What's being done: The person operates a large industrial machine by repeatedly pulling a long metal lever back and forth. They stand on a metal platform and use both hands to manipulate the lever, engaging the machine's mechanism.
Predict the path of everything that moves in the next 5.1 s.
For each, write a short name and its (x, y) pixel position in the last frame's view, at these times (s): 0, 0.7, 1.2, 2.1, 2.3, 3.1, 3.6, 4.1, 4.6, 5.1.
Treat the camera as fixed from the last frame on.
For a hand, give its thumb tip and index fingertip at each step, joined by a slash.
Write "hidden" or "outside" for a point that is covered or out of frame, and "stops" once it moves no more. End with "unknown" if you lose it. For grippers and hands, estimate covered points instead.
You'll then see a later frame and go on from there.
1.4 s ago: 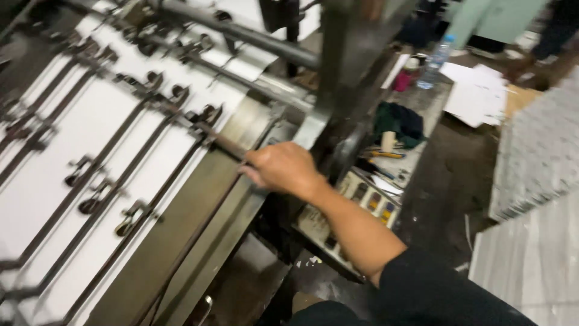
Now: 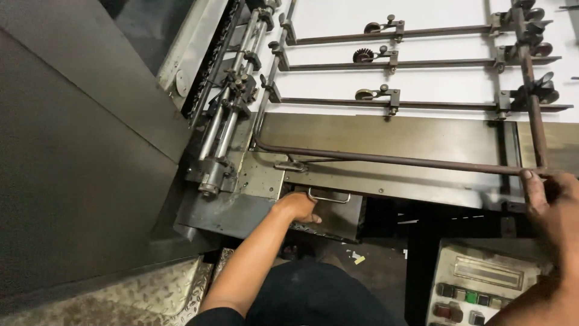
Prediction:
right hand: (528, 177)/(537, 188) (533, 177)/(542, 187) (533, 175)/(547, 187) (532, 175)/(547, 187) (533, 176)/(548, 187) (532, 174)/(549, 187) (533, 173)/(549, 186) (534, 173)/(550, 183) (534, 173)/(559, 188) (536, 177)/(560, 192)

